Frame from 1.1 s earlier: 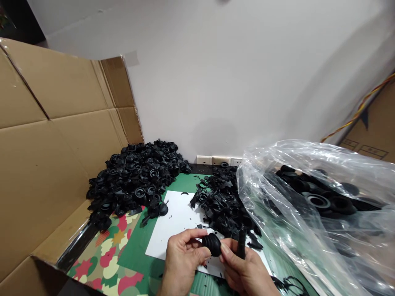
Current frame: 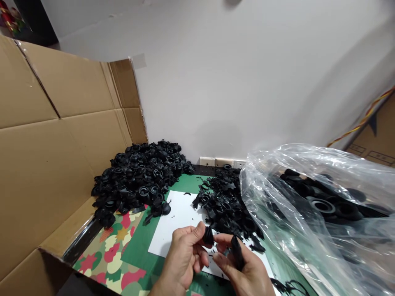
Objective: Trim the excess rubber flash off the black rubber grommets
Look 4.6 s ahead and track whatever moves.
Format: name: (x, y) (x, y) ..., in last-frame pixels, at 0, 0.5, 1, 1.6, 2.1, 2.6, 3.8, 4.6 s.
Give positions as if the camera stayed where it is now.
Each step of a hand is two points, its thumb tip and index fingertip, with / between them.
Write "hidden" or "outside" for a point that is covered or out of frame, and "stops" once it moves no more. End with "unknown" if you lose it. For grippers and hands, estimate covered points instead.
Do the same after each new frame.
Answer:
black-handled trimming snips: (237, 252) (243, 248) (248, 250) (241, 246) (242, 244) (279, 244) (259, 251) (263, 244)
black ribbed rubber grommet: (207, 237) (215, 238) (215, 242) (211, 242) (206, 242) (207, 244) (211, 248) (208, 243)
left hand: (208, 219)/(208, 239) (221, 249)/(216, 226) (218, 246)/(215, 232) (213, 241)/(212, 236) (208, 238)/(208, 240) (205, 244)/(209, 243) (209, 246)/(217, 246) (210, 249)/(214, 238)
right hand: (215, 249)/(212, 241) (220, 241)/(222, 253) (225, 240)/(226, 258) (218, 236)/(219, 255) (223, 236)/(221, 248) (265, 238)/(244, 238) (229, 241)/(228, 244) (239, 236)/(234, 238)

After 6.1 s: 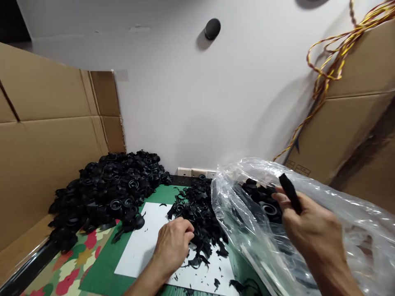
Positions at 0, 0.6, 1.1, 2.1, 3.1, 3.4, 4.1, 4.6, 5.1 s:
black-handled trimming snips: (290, 193) (214, 224) (204, 235) (197, 213) (203, 239) (205, 231) (202, 247) (219, 235) (203, 250)
black ribbed rubber grommet: hidden (181, 224) (190, 236) (177, 241) (189, 241) (194, 249) (196, 247) (178, 242) (187, 248)
left hand: (188, 231)/(196, 235) (181, 220)/(180, 225) (190, 236)/(191, 239) (193, 238)/(181, 243) (188, 225)/(192, 252) (188, 234)/(180, 225) (200, 244)/(195, 242) (177, 233)/(175, 232) (188, 239)/(185, 238)
right hand: (276, 193)/(271, 189) (204, 228)/(200, 223) (198, 234)/(190, 233) (198, 211)/(197, 217) (195, 238)/(192, 237) (196, 234)/(196, 239) (204, 239)/(196, 246) (209, 232)/(204, 226) (191, 237)/(188, 251)

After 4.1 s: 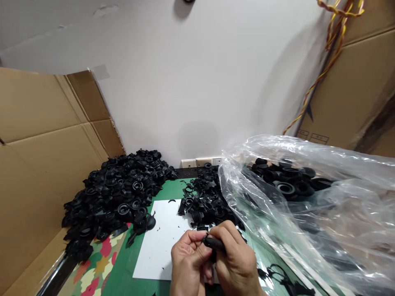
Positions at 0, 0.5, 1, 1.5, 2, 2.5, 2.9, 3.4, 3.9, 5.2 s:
black-handled trimming snips: (215, 244) (232, 228) (216, 248) (228, 192) (231, 221) (218, 242) (220, 247) (223, 244) (221, 242) (248, 254)
black ribbed rubber grommet: (209, 246) (188, 243) (199, 249) (215, 287) (189, 245) (199, 247) (198, 248) (197, 250) (196, 250) (201, 258)
left hand: (211, 242)/(207, 240) (185, 235)/(184, 233) (199, 239)/(195, 237) (205, 259)/(203, 261) (188, 239)/(188, 233) (196, 238)/(196, 225) (206, 256)/(201, 237) (199, 254)/(194, 238) (198, 249)/(193, 242) (202, 260)/(204, 259)
right hand: (216, 236)/(209, 244) (221, 227)/(215, 220) (201, 236)/(201, 252) (219, 200)/(217, 205) (225, 221)/(218, 219) (202, 242)/(207, 264) (203, 247)/(204, 260) (204, 247)/(206, 257) (201, 247)/(207, 261) (217, 254)/(215, 250)

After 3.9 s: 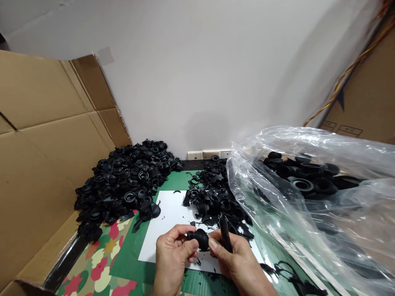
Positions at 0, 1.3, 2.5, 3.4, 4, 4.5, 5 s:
black-handled trimming snips: (225, 234) (254, 247) (252, 237) (234, 240) (250, 230) (234, 234) (232, 242)
black ribbed rubber grommet: (199, 239) (204, 246) (203, 244) (203, 244) (198, 238) (210, 235) (204, 244)
left hand: (201, 238)/(196, 231) (204, 249)/(207, 248) (204, 247)/(204, 246) (205, 245)/(209, 250) (205, 241)/(197, 228) (195, 223)/(200, 232) (210, 254)/(206, 233)
right hand: (204, 236)/(209, 250) (221, 245)/(219, 241) (225, 234)/(222, 234) (219, 239)/(215, 254) (232, 231)/(227, 239) (213, 235)/(215, 244) (211, 241)/(217, 260)

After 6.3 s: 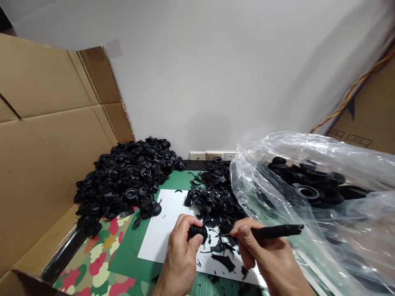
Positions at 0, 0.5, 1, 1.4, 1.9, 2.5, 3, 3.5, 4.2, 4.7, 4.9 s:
black-handled trimming snips: (268, 233) (249, 234) (250, 234) (247, 225) (246, 234) (272, 230) (249, 237) (242, 271) (252, 231) (250, 234) (251, 234)
black ribbed rubber grommet: (197, 233) (196, 232) (197, 232) (194, 233) (197, 234) (197, 240) (198, 239) (201, 244) (194, 239) stops
left hand: (198, 234)/(203, 229) (197, 233)/(203, 228) (198, 231)/(203, 230) (194, 231)/(199, 228) (196, 232)/(201, 232) (199, 240)/(202, 237) (199, 238)/(203, 236) (205, 245)/(207, 246) (196, 239)/(199, 237) stops
right hand: (236, 221)/(232, 237) (214, 231)/(216, 229) (215, 229)/(216, 232) (220, 224)/(219, 230) (214, 231)/(212, 231) (233, 220)/(232, 222) (217, 236)/(216, 237) (221, 245)/(213, 245) (220, 232)/(218, 231) stops

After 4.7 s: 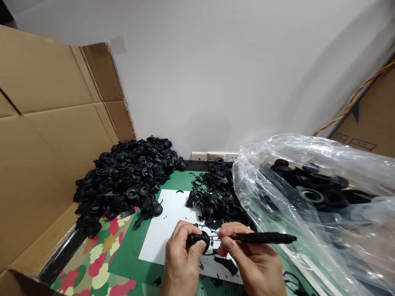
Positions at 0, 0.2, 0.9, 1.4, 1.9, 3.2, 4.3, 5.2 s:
black-handled trimming snips: (257, 238) (257, 237) (253, 241) (276, 249) (265, 237) (252, 242) (254, 227) (243, 222)
black ribbed rubber grommet: (199, 240) (199, 240) (201, 244) (203, 247) (202, 245) (205, 248) (198, 246) (197, 233)
left hand: (200, 240)/(202, 236) (200, 240)/(202, 237) (202, 241)/(204, 241) (206, 249)/(208, 247) (205, 246)/(207, 242) (210, 248)/(215, 248) (201, 254)/(201, 241) (192, 228)/(199, 222)
right hand: (225, 236)/(222, 235) (224, 235)/(223, 234) (221, 238)/(218, 238) (238, 230)/(233, 230) (230, 235)/(228, 232) (225, 244)/(222, 243) (225, 228)/(224, 228) (218, 227)/(219, 242)

